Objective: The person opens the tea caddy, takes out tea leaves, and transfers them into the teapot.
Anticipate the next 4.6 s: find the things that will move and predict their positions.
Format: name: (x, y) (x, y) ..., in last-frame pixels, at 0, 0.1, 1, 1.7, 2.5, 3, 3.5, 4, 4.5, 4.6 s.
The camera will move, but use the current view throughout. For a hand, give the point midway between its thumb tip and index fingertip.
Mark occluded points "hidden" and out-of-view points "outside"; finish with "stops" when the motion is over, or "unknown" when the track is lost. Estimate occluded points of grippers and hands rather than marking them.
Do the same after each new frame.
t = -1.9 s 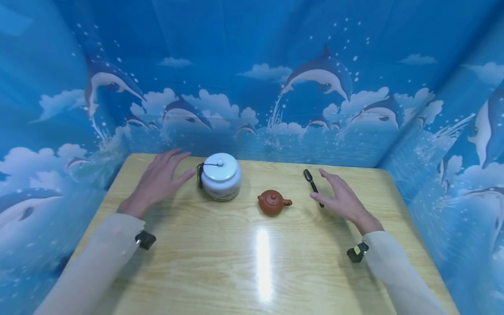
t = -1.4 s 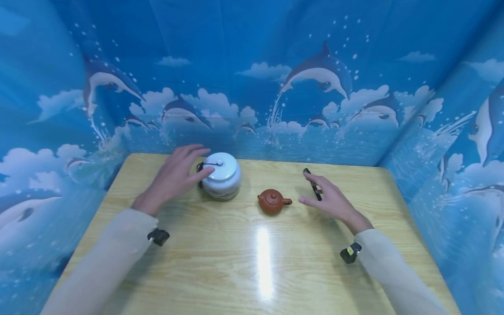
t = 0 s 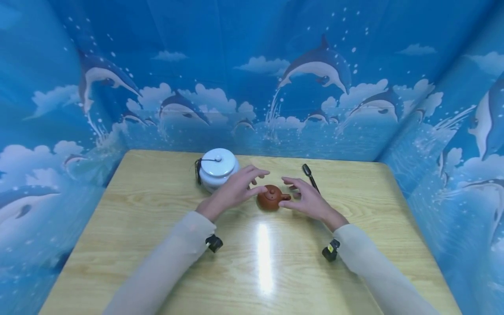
small brown clay teapot lid: (271, 192) (271, 192) (270, 192) (269, 192) (262, 202) (257, 215) (255, 220) stops
left hand: (267, 181) (268, 184) (272, 192) (272, 191) (263, 203) (257, 215) (254, 218) (253, 215) (245, 195) (241, 190)
right hand: (280, 190) (279, 191) (274, 195) (274, 195) (274, 195) (274, 196) (274, 196) (273, 192) (269, 176) (268, 174)

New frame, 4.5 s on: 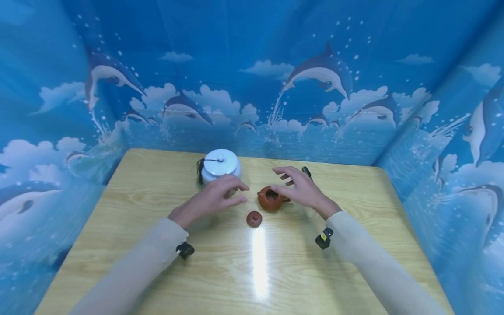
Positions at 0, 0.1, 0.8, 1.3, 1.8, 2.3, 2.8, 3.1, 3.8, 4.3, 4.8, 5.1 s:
left hand: (247, 195) (243, 190) (211, 164) (211, 166) (211, 167) (212, 168) (212, 168) (213, 167) (214, 167) (217, 167) stops
right hand: (271, 177) (270, 175) (253, 162) (235, 156) (221, 155) (215, 157) stops

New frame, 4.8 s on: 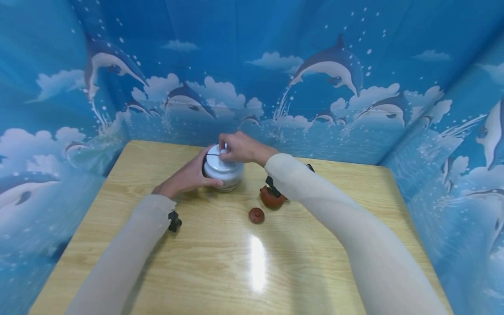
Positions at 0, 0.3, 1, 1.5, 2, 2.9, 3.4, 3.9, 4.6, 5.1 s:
white tea caddy lid with tassel: (223, 157) (222, 157) (222, 159) (219, 180) (222, 194) (223, 211) stops
right hand: (219, 153) (220, 153) (223, 156) (218, 176) (221, 192) (218, 211) (217, 213) (219, 207) (248, 185) (279, 173)

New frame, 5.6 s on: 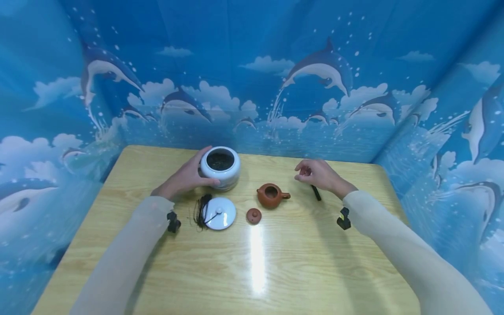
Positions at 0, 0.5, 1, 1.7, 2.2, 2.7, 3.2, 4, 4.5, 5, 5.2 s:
dark tea scoop: (316, 192) (316, 192) (312, 182) (311, 181) (310, 181) (315, 177) (314, 170) (297, 154) (281, 148) (263, 150) (258, 149)
right hand: (295, 175) (306, 184) (314, 189) (317, 188) (320, 184) (323, 175) (322, 166) (309, 150) (292, 144) (273, 144) (267, 143)

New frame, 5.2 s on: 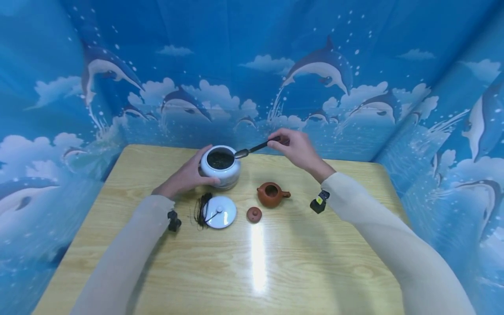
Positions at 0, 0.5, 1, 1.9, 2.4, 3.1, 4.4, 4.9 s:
dark tea scoop: (257, 147) (247, 150) (240, 149) (235, 155) (234, 155) (236, 154) (242, 151) (258, 152)
right hand: (267, 142) (254, 144) (245, 144) (236, 152) (234, 154) (234, 154) (252, 148) (269, 149)

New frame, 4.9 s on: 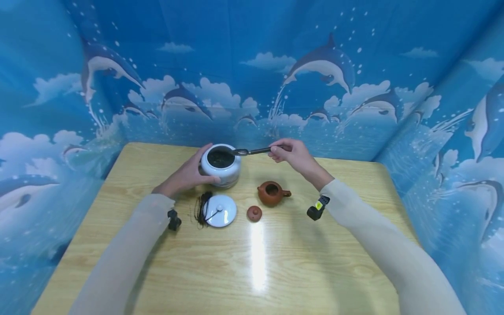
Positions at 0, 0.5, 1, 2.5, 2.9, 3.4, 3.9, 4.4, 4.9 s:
dark tea scoop: (259, 151) (282, 157) (290, 169) (292, 182) (291, 182) (288, 174) (277, 161) (262, 151) (250, 148)
right hand: (270, 148) (293, 155) (301, 167) (300, 180) (299, 180) (298, 171) (287, 157) (271, 147) (257, 145)

